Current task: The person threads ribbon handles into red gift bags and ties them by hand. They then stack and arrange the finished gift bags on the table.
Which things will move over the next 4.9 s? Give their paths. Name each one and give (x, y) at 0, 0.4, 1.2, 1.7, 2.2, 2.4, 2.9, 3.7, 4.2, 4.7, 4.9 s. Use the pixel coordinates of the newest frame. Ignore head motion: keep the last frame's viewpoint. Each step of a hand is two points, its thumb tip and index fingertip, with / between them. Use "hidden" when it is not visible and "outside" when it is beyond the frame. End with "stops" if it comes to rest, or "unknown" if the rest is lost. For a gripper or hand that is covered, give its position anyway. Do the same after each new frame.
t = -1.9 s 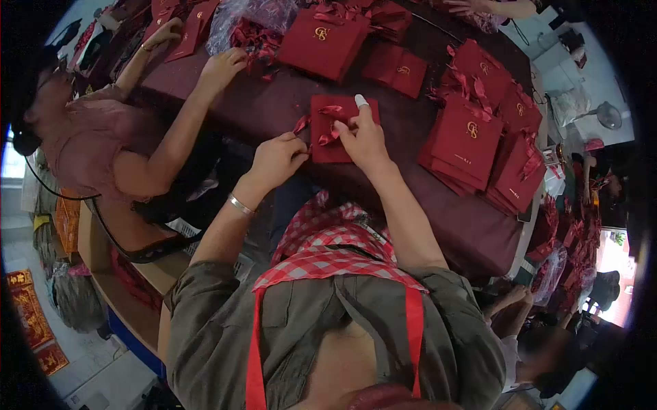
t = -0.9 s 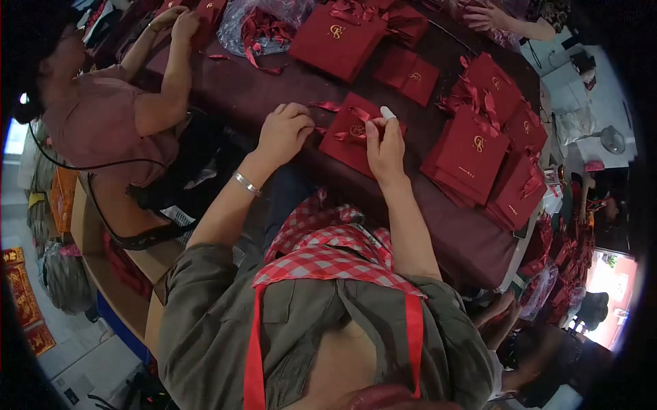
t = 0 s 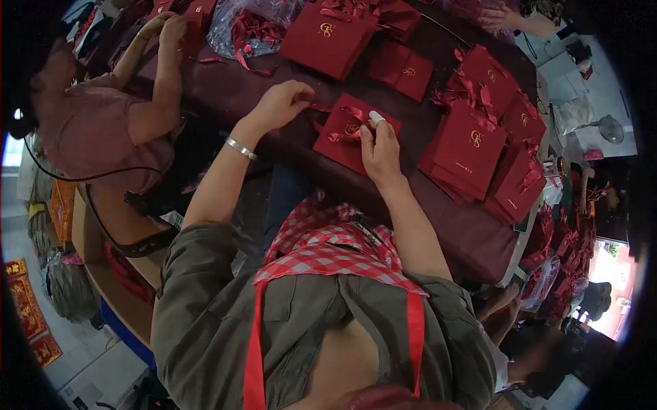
red gift bag with gold logo: (354, 134) (355, 134) (354, 134) (354, 134) (357, 173) (376, 164) (377, 151) stops
red satin ribbon: (334, 115) (338, 118) (311, 118) (306, 118) (299, 148) (309, 140) (323, 147) hidden hidden hidden hidden
red satin ribbon: (249, 67) (249, 67) (249, 67) (249, 67) (249, 67) (249, 67) (257, 74) (387, 199) stops
left hand: (303, 104)/(310, 93) (308, 121)/(313, 116) (284, 113)/(285, 108) (283, 109)/(281, 104) (273, 138)/(273, 131) (282, 137)/(285, 130) (267, 86)/(261, 83) (357, 148)/(351, 127) (365, 140)/(368, 128) (361, 139)/(364, 129) (360, 137)/(365, 127)
right hand: (363, 129)/(373, 117) (363, 129)/(372, 117) (359, 133)/(367, 118) (351, 142)/(361, 126) (367, 194)/(373, 178) (405, 150)/(425, 125) (360, 168)/(364, 154) (404, 147)/(404, 136) (385, 137)/(387, 132) (384, 138)/(385, 138) (382, 136)/(383, 136)

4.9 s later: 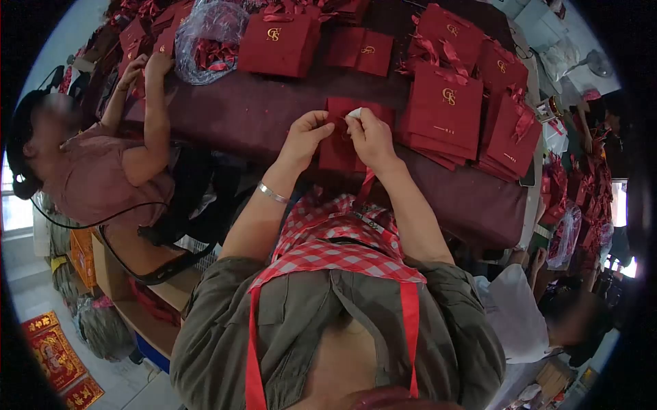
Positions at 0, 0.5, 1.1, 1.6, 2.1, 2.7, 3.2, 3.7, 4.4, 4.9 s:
red satin ribbon: (368, 181) (363, 183) (363, 179) (365, 173) (362, 180) (358, 179) (355, 180) stops
right hand: (348, 119)/(351, 119) (339, 116)/(346, 116) (337, 118)/(339, 114) (346, 109)/(349, 110) (341, 114)/(344, 112) (334, 123)/(333, 115) (331, 126)/(330, 119) (343, 124)/(345, 120) (333, 121)/(335, 116) (331, 123)/(331, 116)

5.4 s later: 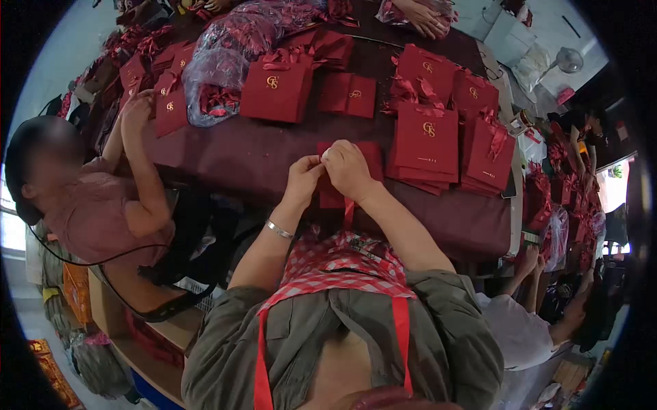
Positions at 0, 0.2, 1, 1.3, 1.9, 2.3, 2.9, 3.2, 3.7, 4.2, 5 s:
red satin ribbon: (349, 211) (349, 209) (349, 211) (351, 211) (351, 209) (351, 209) (350, 206) (352, 209) (344, 203) (318, 161) (319, 161)
left hand: (321, 164)/(324, 158) (322, 163)/(325, 157) (323, 163)/(325, 158) (321, 163)/(322, 158) (321, 163)/(323, 156) (322, 162)/(323, 154) (323, 165)/(326, 155) (321, 174)/(327, 167) (318, 159)/(318, 156) (278, 150)/(275, 146) (344, 216)/(344, 196)
right hand: (327, 163)/(328, 160) (329, 159)/(330, 156) (327, 163)/(327, 159) (335, 162)/(336, 158) (333, 159)/(334, 158) (333, 161)/(333, 155) (331, 158)/(335, 157) (330, 165)/(334, 164) (342, 163)/(338, 159) stops

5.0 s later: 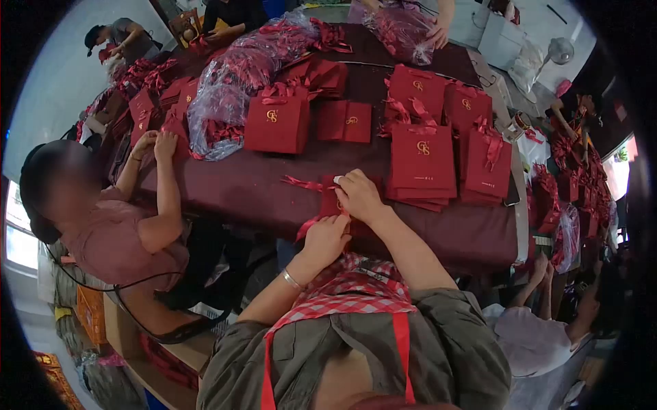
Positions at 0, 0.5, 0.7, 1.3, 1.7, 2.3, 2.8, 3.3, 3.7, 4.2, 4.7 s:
red satin ribbon: (320, 189) (320, 187) (320, 187) (335, 197) (343, 215) (338, 228) (343, 196) (343, 198) (341, 197) stops
left hand: (347, 240)/(347, 220) (353, 221)/(340, 213) (352, 219)/(338, 210) (335, 230)/(334, 224) (313, 244)/(315, 241) (335, 256)/(329, 243) (339, 254)/(336, 246) (333, 258)/(333, 254) (326, 247)/(328, 240) (316, 220)/(313, 209) (327, 222)/(330, 217)
right hand: (338, 191)/(337, 182) (339, 187)/(337, 178) (338, 187)/(336, 179) (340, 186)/(336, 177) (339, 186)/(336, 177) (335, 223)/(333, 215) (332, 248)/(324, 237) (331, 255)/(325, 244) (337, 247)/(338, 239) (343, 229)/(345, 224) (343, 225)/(346, 222)

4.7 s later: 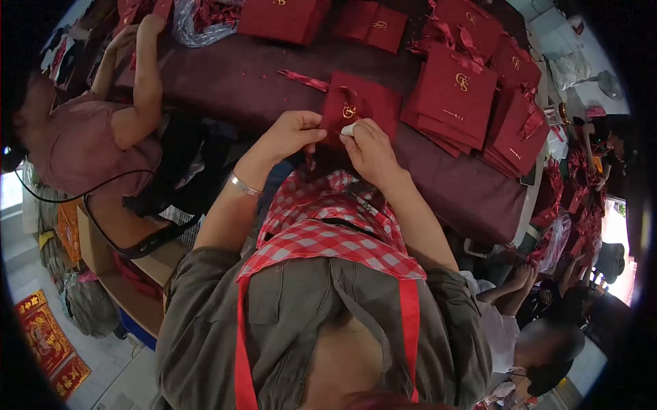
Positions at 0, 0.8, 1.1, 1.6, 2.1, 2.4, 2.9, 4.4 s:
red satin ribbon: (351, 99) (320, 84) (319, 83) (321, 84) (320, 86) (315, 84) (317, 84) (306, 86)
left hand: (325, 131)/(330, 126) (323, 130)/(322, 123) (320, 129)/(323, 122) (322, 129)/(327, 122) (317, 129)/(325, 116) (308, 123)/(314, 114) (311, 121)/(313, 114) (286, 122)/(285, 115)
right hand: (344, 139)/(349, 136) (338, 126)/(343, 125) (336, 124)/(340, 127) (323, 133)/(326, 126) (328, 128)/(330, 122) (328, 125)/(334, 122) (329, 129)/(337, 126) (323, 126)/(328, 106)

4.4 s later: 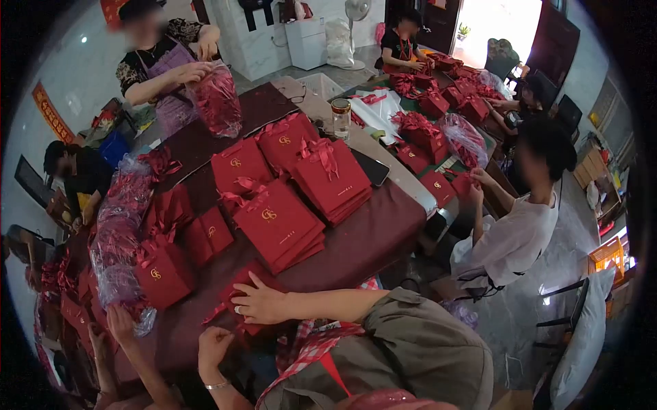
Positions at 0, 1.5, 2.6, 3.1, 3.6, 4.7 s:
red gift bag with gold logo: (254, 295) (250, 296) (253, 293) (258, 296) (243, 256) (272, 223)
red satin ribbon: (247, 335) (247, 335) (247, 335) (247, 335) (229, 287) hidden
red satin ribbon: (218, 311) (228, 317) (227, 315) (227, 317) (198, 286) (246, 192)
left hand: (231, 338)/(226, 335) (220, 339)/(218, 340) (206, 324)/(204, 321) (207, 328)/(204, 325) (204, 327)/(199, 322) (237, 237)/(211, 225)
right hand: (247, 323)/(237, 310) (247, 319)/(234, 295) (249, 317)/(240, 299) (256, 328)/(239, 301) (225, 263)/(220, 231) (311, 275)/(309, 271)

